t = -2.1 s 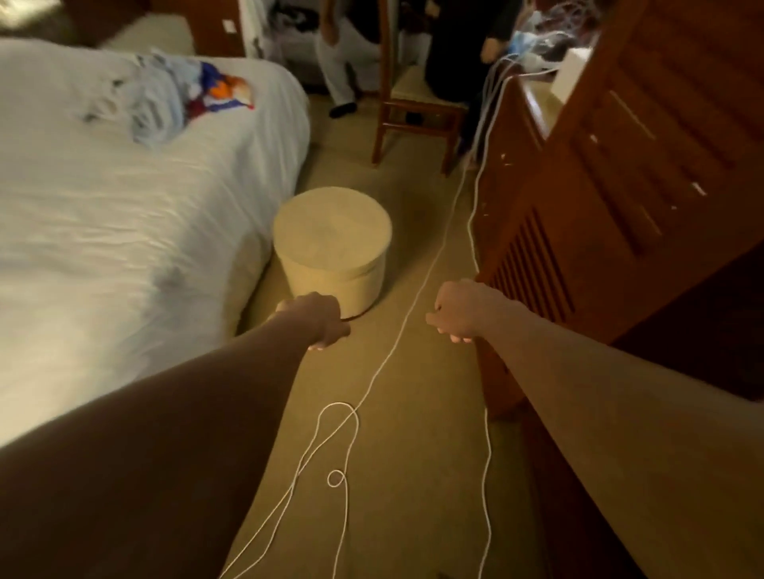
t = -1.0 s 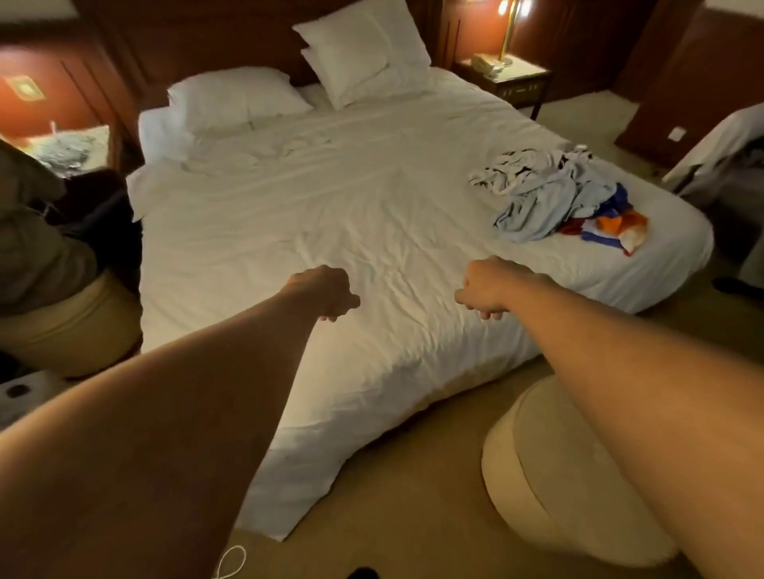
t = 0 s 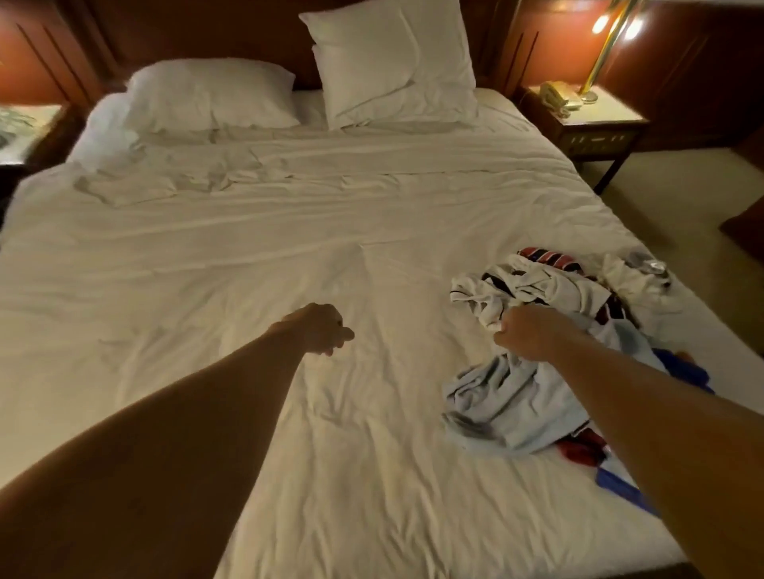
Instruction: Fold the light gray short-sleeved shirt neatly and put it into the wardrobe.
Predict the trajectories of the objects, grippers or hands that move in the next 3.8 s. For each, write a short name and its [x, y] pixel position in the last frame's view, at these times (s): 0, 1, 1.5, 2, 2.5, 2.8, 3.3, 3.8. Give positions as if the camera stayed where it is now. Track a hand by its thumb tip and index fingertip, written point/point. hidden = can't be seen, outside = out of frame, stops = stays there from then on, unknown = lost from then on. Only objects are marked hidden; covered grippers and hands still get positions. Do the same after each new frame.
light gray short-sleeved shirt: [531, 396] [546, 350] [411, 370] [401, 400] [408, 402] [366, 380] [370, 405] [404, 432]
left hand: [350, 335]/[339, 349] [408, 251]/[410, 266] [338, 314]/[315, 263] [370, 416]/[366, 389] [322, 374]/[322, 377] [235, 316]/[237, 312] [342, 446]/[339, 415] [280, 369]/[289, 372]
right hand: [496, 331]/[510, 330] [526, 248]/[543, 256] [376, 238]/[408, 256] [443, 399]/[451, 369] [443, 356]/[447, 356] [429, 318]/[427, 299] [420, 399]/[432, 396] [497, 311]/[492, 327]

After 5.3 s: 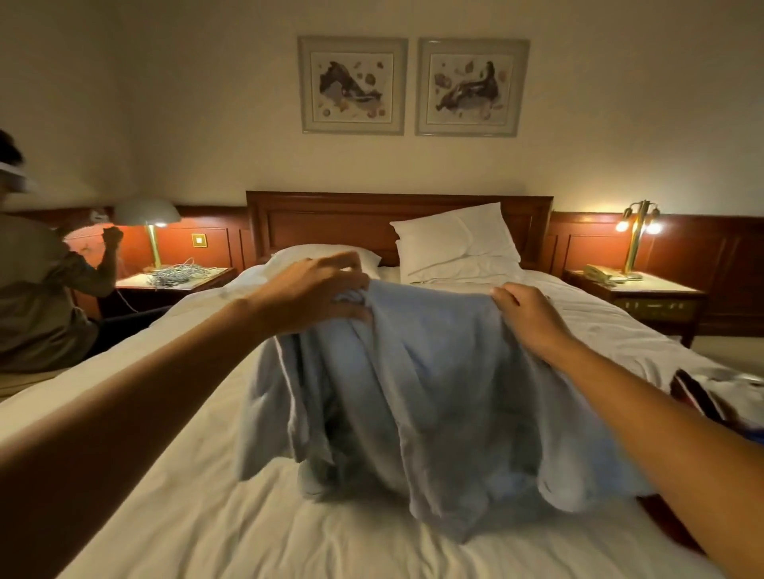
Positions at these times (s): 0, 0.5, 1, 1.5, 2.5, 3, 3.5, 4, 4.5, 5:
light gray short-sleeved shirt: [430, 394] [408, 396] [376, 401] [412, 370] [410, 330] [395, 239] [400, 330] [397, 433] [392, 440] [392, 444]
left hand: [367, 315]/[366, 293] [390, 227]/[385, 246] [401, 194]/[396, 226] [345, 201]/[341, 205] [302, 179]/[285, 157] [325, 89]/[313, 85] [311, 337]/[299, 337] [284, 454]/[246, 441] [241, 442]/[212, 439] [353, 478]/[333, 449]
right hand: [493, 289]/[491, 307] [439, 298]/[441, 312] [381, 289]/[398, 284] [442, 217]/[471, 217] [499, 221]/[515, 211] [471, 97]/[495, 78] [461, 352]/[475, 343] [462, 487]/[483, 465] [460, 496]/[475, 467] [514, 513]/[534, 471]

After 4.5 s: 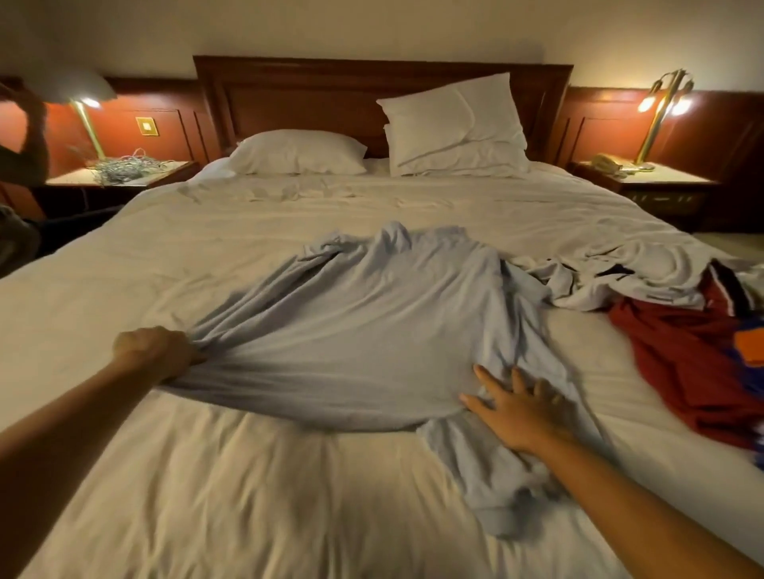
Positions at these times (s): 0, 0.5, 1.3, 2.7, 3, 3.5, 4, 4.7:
light gray short-sleeved shirt: [388, 340] [389, 345] [401, 357] [410, 348] [416, 347] [415, 350] [416, 340] [395, 352]
left hand: [213, 348]/[180, 346] [346, 381]/[322, 352] [339, 378]/[323, 352] [387, 309]/[377, 292] [385, 307]/[376, 293] [384, 308]/[376, 293] [384, 319]/[373, 302] [319, 393]/[310, 372]
right hand: [464, 395]/[479, 365] [527, 411]/[549, 368] [454, 502]/[456, 466] [507, 294]/[522, 292] [547, 303]/[569, 306] [511, 275]/[528, 282] [530, 331]/[559, 325] [449, 432]/[468, 416]

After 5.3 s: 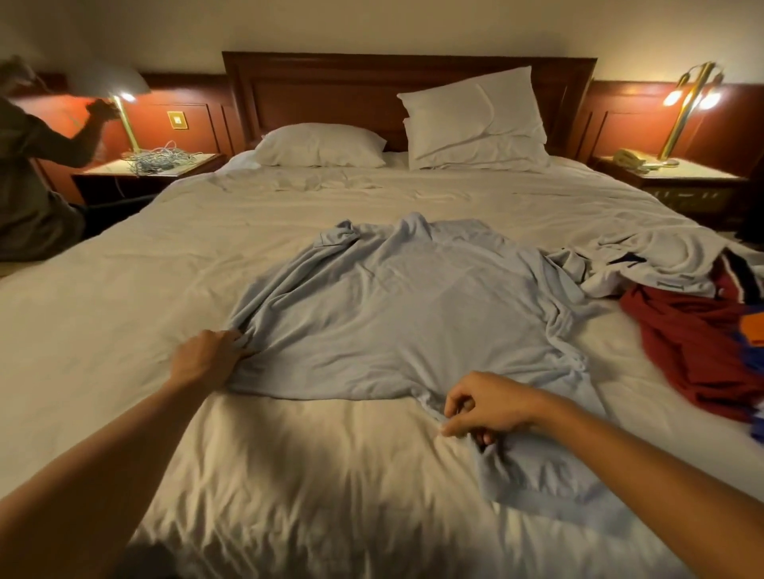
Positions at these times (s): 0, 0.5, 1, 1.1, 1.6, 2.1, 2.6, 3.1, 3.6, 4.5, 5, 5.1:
light gray short-sleeved shirt: [406, 328] [414, 326] [421, 324] [424, 325] [421, 325] [389, 328] [380, 285] [373, 281] [358, 299] [367, 313] [364, 309] [364, 307]
left hand: [254, 342]/[238, 350] [329, 347]/[315, 329] [346, 361]/[332, 337] [347, 360]/[333, 337] [350, 359]/[334, 340] [307, 286]/[296, 273] [341, 233]/[330, 234] [300, 238]/[286, 221] [268, 292]/[245, 279] [200, 338]/[206, 327] [237, 324]/[235, 307] [241, 329]/[234, 311]
right hand: [438, 432]/[449, 431] [556, 363]/[557, 343] [569, 360]/[588, 357] [561, 379]/[583, 361] [551, 399]/[597, 405] [398, 305]/[409, 284] [395, 252]/[403, 240] [396, 252]/[405, 244] [390, 294]/[400, 277] [394, 355]/[402, 327] [313, 387]/[313, 368] [316, 372]/[316, 366]

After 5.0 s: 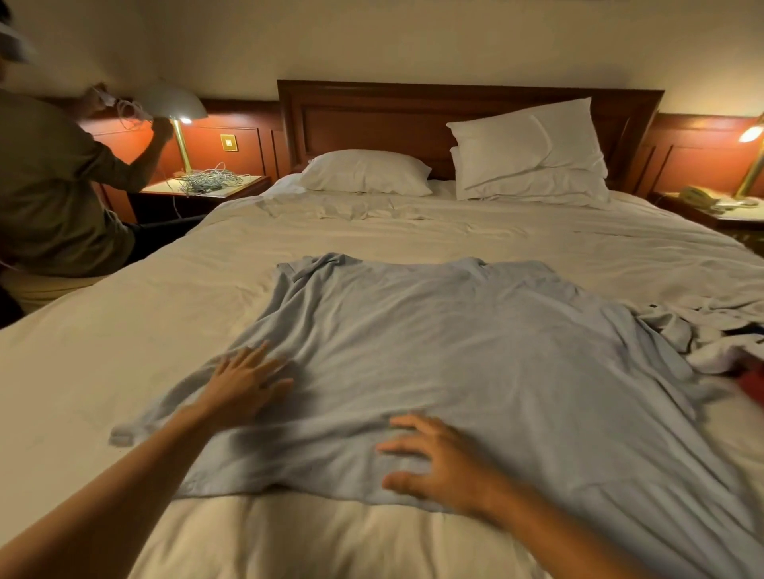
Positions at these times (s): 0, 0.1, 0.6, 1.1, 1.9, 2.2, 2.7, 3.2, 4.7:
light gray short-sleeved shirt: [436, 376] [433, 371] [414, 347] [429, 337] [445, 338] [444, 339] [443, 339] [441, 335] [396, 334]
left hand: [288, 383]/[286, 357] [291, 386]/[282, 359] [335, 311]/[331, 289] [411, 277]/[394, 262] [413, 284]/[406, 272] [412, 284]/[405, 272] [412, 283]/[406, 272] [413, 283]/[406, 272] [355, 287]/[356, 274]
right hand: [383, 484]/[375, 448] [382, 458]/[377, 443] [466, 326]/[478, 306] [482, 274]/[484, 276] [498, 282]/[493, 279] [503, 286]/[503, 282] [504, 286]/[505, 291] [500, 234]/[499, 230] [440, 302]/[450, 285]

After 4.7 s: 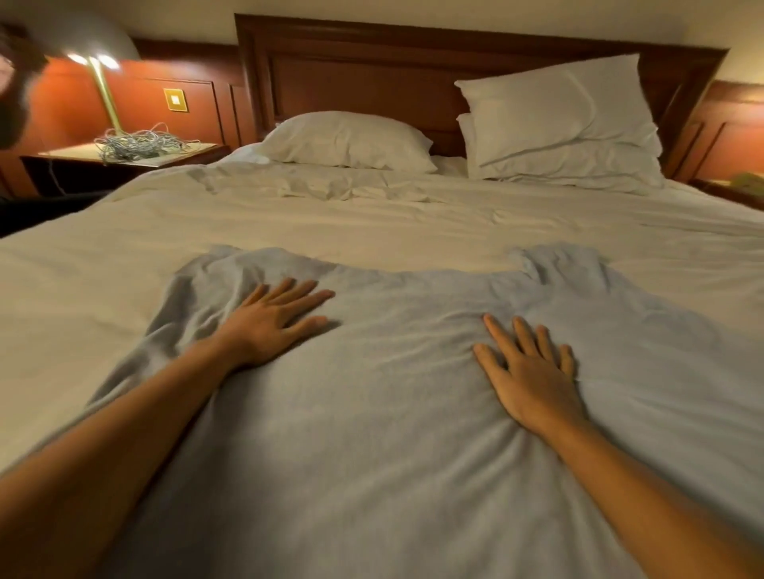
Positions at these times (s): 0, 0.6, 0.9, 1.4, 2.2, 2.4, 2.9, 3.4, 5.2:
light gray short-sleeved shirt: [400, 412] outside outside outside outside outside hidden hidden outside
left hand: [324, 322]/[328, 292] outside/[385, 469] outside outside outside unknown
right hand: [482, 349]/[493, 315] outside/[650, 543] outside unknown

